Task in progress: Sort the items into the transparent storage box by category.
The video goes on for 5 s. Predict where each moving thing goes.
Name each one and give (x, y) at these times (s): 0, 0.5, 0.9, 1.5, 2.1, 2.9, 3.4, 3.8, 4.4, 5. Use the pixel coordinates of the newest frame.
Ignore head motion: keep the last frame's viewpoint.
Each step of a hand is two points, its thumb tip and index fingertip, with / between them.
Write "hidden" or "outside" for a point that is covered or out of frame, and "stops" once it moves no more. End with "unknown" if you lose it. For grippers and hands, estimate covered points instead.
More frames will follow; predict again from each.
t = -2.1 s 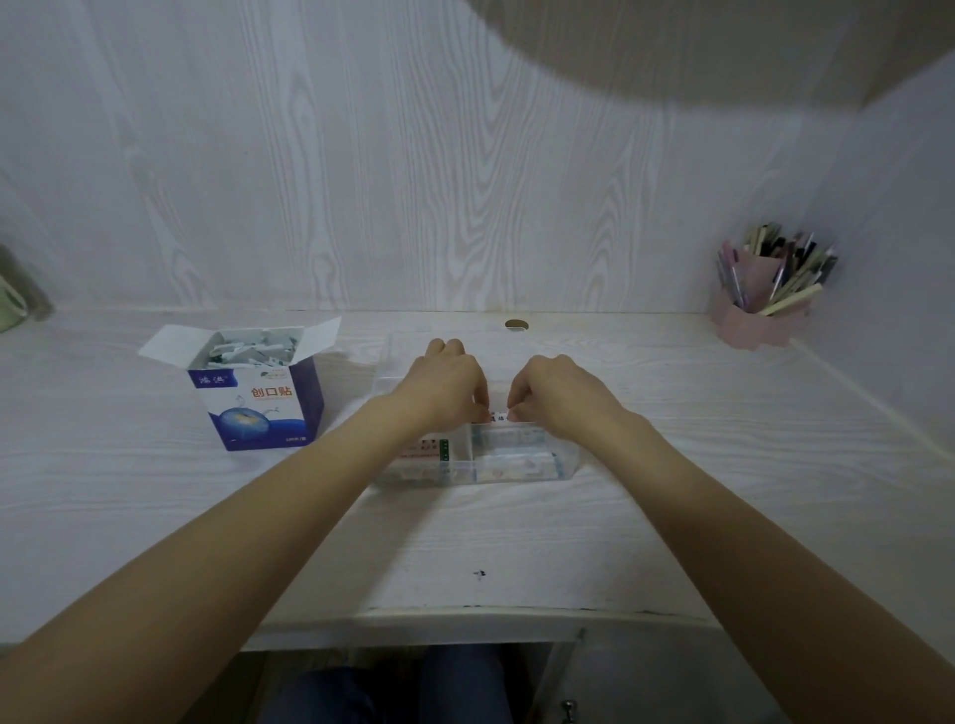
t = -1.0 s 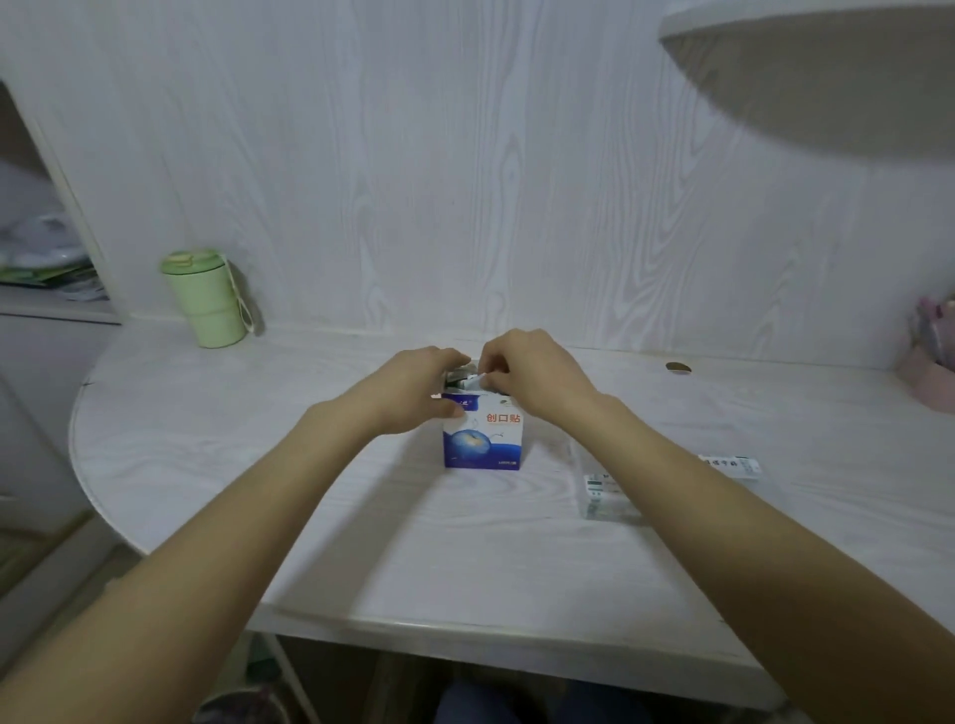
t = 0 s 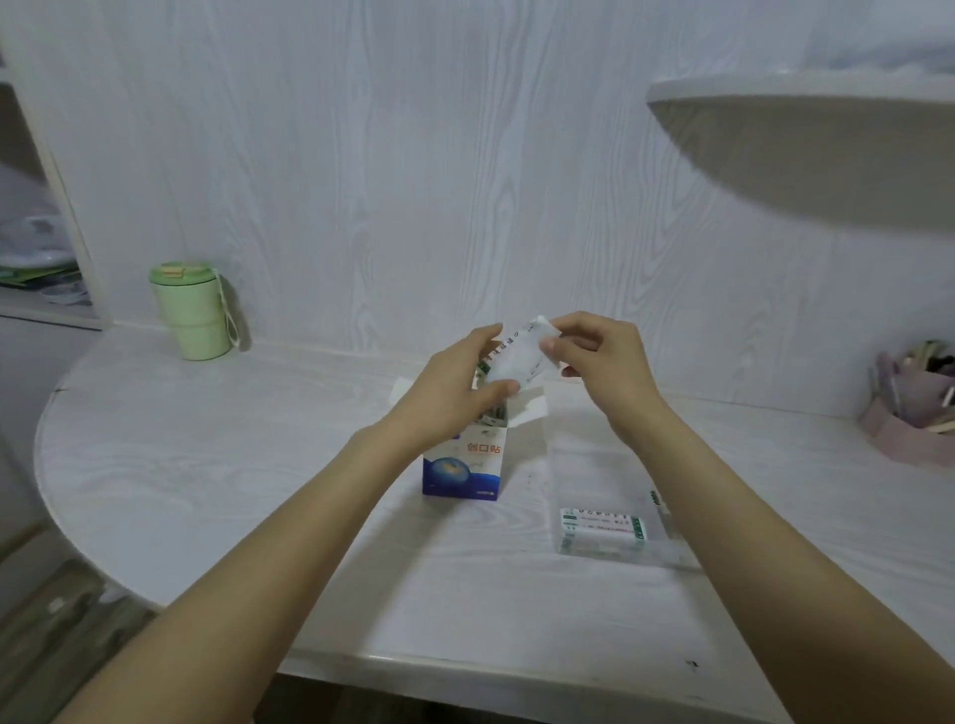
bunch of wrapped adhesive bandages: (521, 352) (607, 408) (640, 423) (631, 417) (640, 419) (631, 411) (628, 410) (634, 411) (639, 413) (665, 425)
white and green wrapped bandage: hidden hidden hidden hidden (655, 445) (695, 466) (681, 500) (684, 500) (696, 502) (696, 502)
white and green wrapped bandage: hidden hidden hidden hidden hidden (662, 443) (661, 440) (667, 443) (672, 445) (692, 469)
left hand: (518, 379)/(502, 317) (598, 401)/(617, 431) (638, 431)/(638, 428) (635, 429)/(632, 416) (647, 435)/(641, 419) (649, 434)/(633, 410) (642, 434)/(617, 407) (648, 437)/(628, 412) (652, 438)/(634, 414) (677, 442)/(680, 437)
right hand: (542, 340)/(537, 335) (617, 413)/(617, 396) (668, 447)/(671, 421) (718, 456)/(715, 450) (692, 454)/(689, 465) (719, 474)/(713, 464) (704, 492)/(708, 491) (704, 497)/(743, 481) (698, 440)/(700, 446) (696, 450)/(710, 450)

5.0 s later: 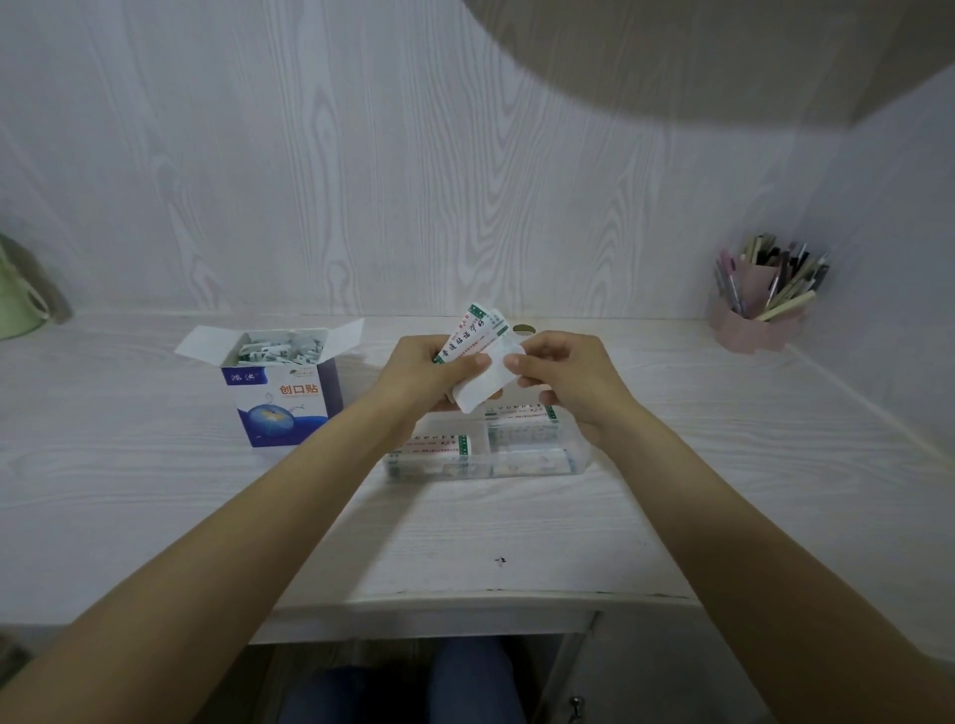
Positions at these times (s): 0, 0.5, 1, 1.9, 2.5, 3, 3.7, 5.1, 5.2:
bunch of wrapped adhesive bandages: (475, 340) (455, 329) (455, 333) (467, 349) (474, 357) (482, 357) (471, 350) (523, 372) (522, 375)
white and green wrapped bandage: (489, 379) (518, 374) (514, 413) (524, 413) (524, 413) (524, 413) hidden hidden hidden
white and green wrapped bandage: hidden hidden hidden (526, 380) (490, 369) (504, 386) (529, 415) stops
left hand: (486, 356)/(491, 350) (464, 345)/(467, 344) (462, 348)/(465, 345) (466, 356)/(477, 359) (479, 370)/(485, 366) (496, 378)/(499, 368) (474, 363)/(475, 354) (525, 379)/(528, 348) (520, 381)/(517, 344)
right hand: (506, 361)/(515, 359) (539, 364)/(538, 357) (532, 405)/(520, 407) (542, 377)/(536, 367) (511, 365)/(505, 352) (520, 367)/(524, 363) (527, 374)/(523, 379) (532, 368)/(531, 361) (545, 372)/(545, 364)

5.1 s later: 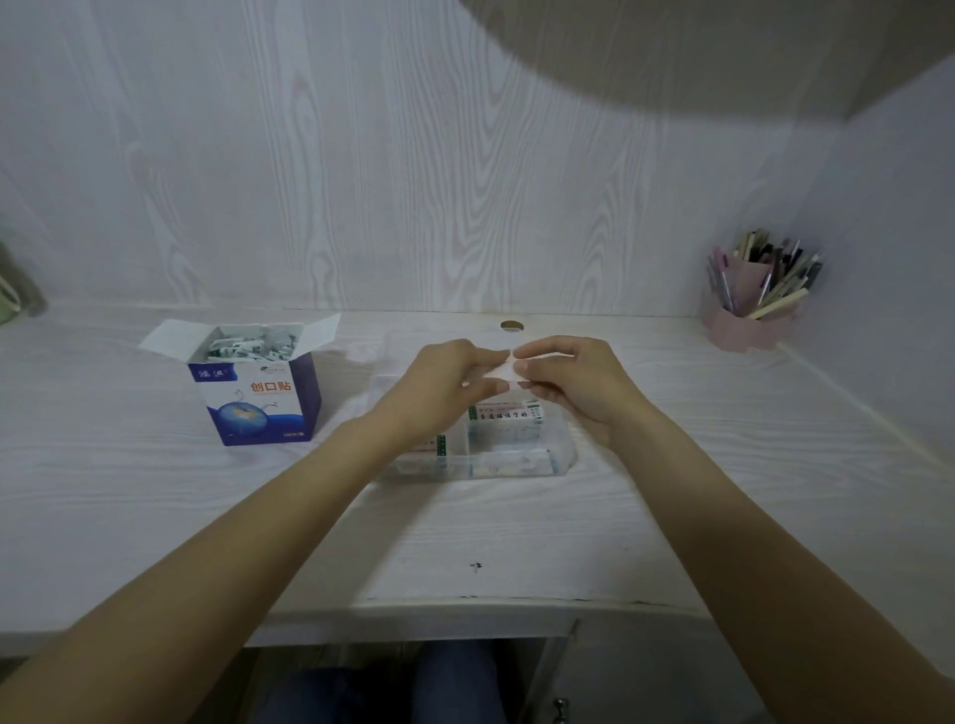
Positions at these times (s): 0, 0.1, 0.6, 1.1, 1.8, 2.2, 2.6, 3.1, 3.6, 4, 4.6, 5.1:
bunch of wrapped adhesive bandages: (503, 370) (502, 374) (512, 404) (509, 403) (508, 413) (508, 407) (504, 410) (505, 411) (494, 411) hidden hidden hidden
left hand: (506, 378)/(510, 345) (501, 379)/(499, 341) (489, 407)/(488, 395) (477, 386)/(480, 390) (491, 408)/(488, 410) (493, 415)/(488, 409) (481, 414)/(488, 392) (482, 407)/(488, 400) (413, 334)/(424, 328) (242, 346)/(236, 296) (217, 374)/(219, 308) (222, 370)/(229, 320)
right hand: (514, 366)/(513, 359) (527, 370)/(527, 362) (536, 392)/(530, 388) (535, 384)/(528, 394) (516, 399)/(527, 407) (518, 408)/(514, 388) (518, 412)/(518, 406) (518, 409)/(510, 400) (456, 342)/(445, 348) (274, 319)/(266, 320) (256, 331)/(247, 337) (245, 309)/(240, 310)

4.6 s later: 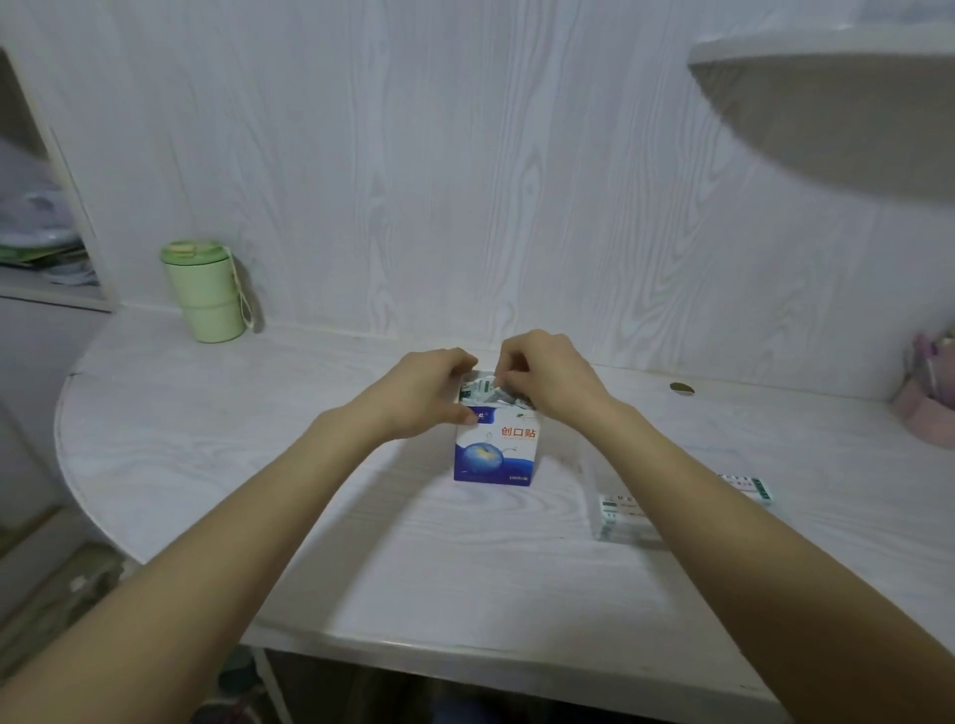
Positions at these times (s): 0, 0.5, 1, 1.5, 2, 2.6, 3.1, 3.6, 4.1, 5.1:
bunch of wrapped adhesive bandages: hidden (495, 374) (535, 320) (657, 375) (676, 400) (674, 394) (678, 394) (681, 398) (656, 393) (600, 380)
white and green wrapped bandage: hidden hidden hidden hidden (796, 470) (807, 473) (764, 495) (813, 509) stops
white and green wrapped bandage: hidden hidden hidden hidden hidden (709, 423) (711, 422) (715, 442) (699, 441) (637, 488)
left hand: (477, 415)/(472, 354) (484, 412)/(479, 365) (532, 329)/(527, 328) (639, 366)/(666, 385) (676, 411)/(673, 398) (670, 404)/(669, 392) (674, 404)/(674, 392) (692, 423)/(684, 400) (664, 425)/(661, 393) (604, 403)/(596, 375)
right hand: (506, 378)/(502, 384) (505, 358)/(503, 359) (560, 312)/(554, 307) (671, 375)/(680, 346) (713, 437)/(718, 409) (748, 447)/(760, 449) (708, 479)/(721, 474) (727, 433)/(732, 415) (721, 432)/(722, 423) (614, 454)/(625, 497)

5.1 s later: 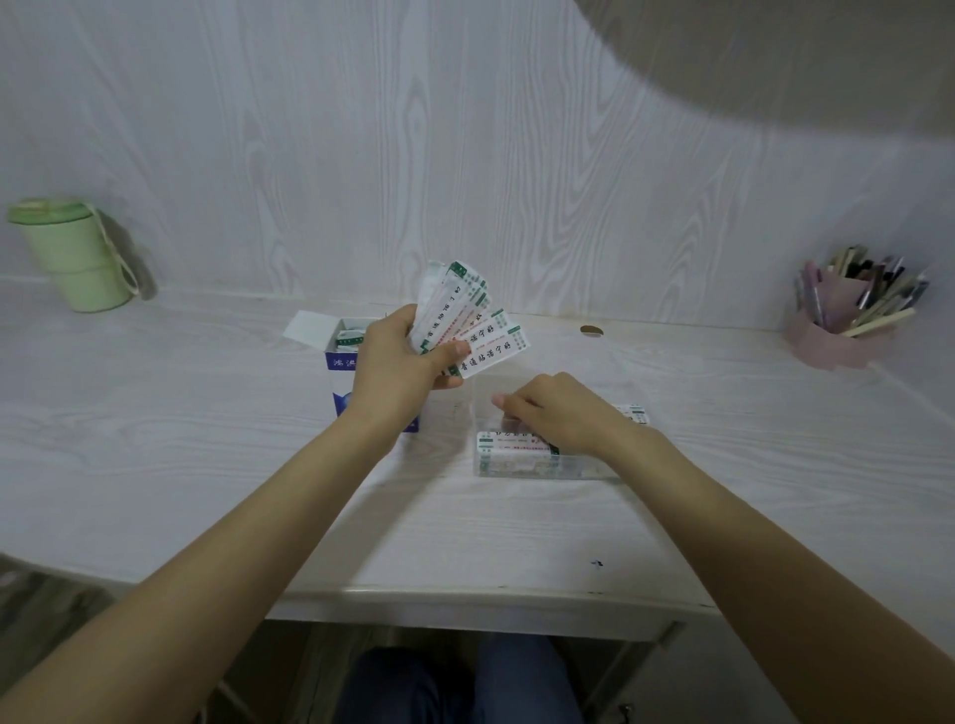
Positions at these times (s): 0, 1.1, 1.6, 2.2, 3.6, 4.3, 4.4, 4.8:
white and green wrapped bandage: (492, 352) (507, 372) (530, 391) (514, 427) (515, 427) hidden hidden hidden
white and green wrapped bandage: hidden hidden hidden hidden (529, 363) (513, 426) stops
left hand: (467, 340)/(457, 312) (486, 355)/(480, 324) (466, 336)/(464, 318) (473, 338)/(470, 321) stops
right hand: (492, 393)/(507, 435) (527, 352)/(531, 361) (550, 367)/(550, 379) (526, 404)/(521, 413) (543, 350)/(542, 348) (523, 406)/(521, 397) (517, 408)/(519, 400) (553, 389)/(548, 391)

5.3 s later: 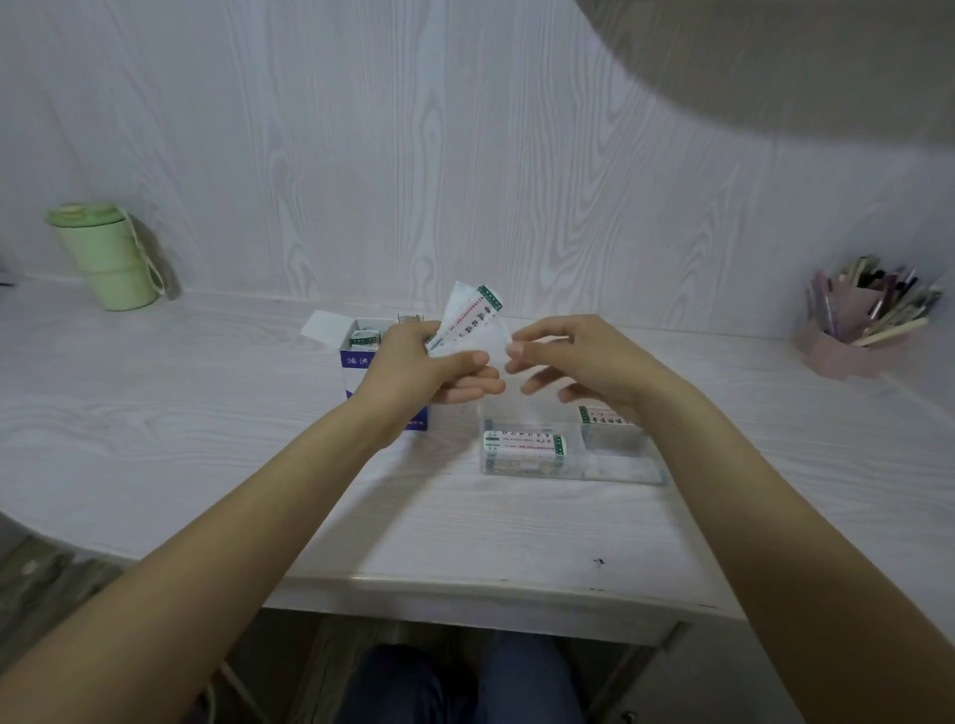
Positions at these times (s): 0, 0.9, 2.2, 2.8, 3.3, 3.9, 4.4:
bunch of wrapped adhesive bandages: (469, 324) (458, 317) (477, 322) (476, 321) (471, 324) (448, 324) (454, 329)
white and green wrapped bandage: hidden (526, 366) (520, 425) (520, 425) (520, 425) (520, 425) hidden
white and green wrapped bandage: hidden hidden (493, 355) (501, 357) (506, 360) (526, 401) (520, 427)
left hand: (488, 356)/(485, 342) (454, 335)/(473, 340) (477, 343)/(490, 342) (486, 345)/(494, 341) (485, 356)/(487, 349) (458, 345)/(463, 339) (467, 349)/(470, 347)
right hand: (507, 351)/(509, 349) (550, 368)/(555, 365) (503, 351)/(509, 335) (511, 345)/(525, 338) (520, 349)/(532, 341) (540, 389)/(539, 387) (533, 410)/(516, 417)

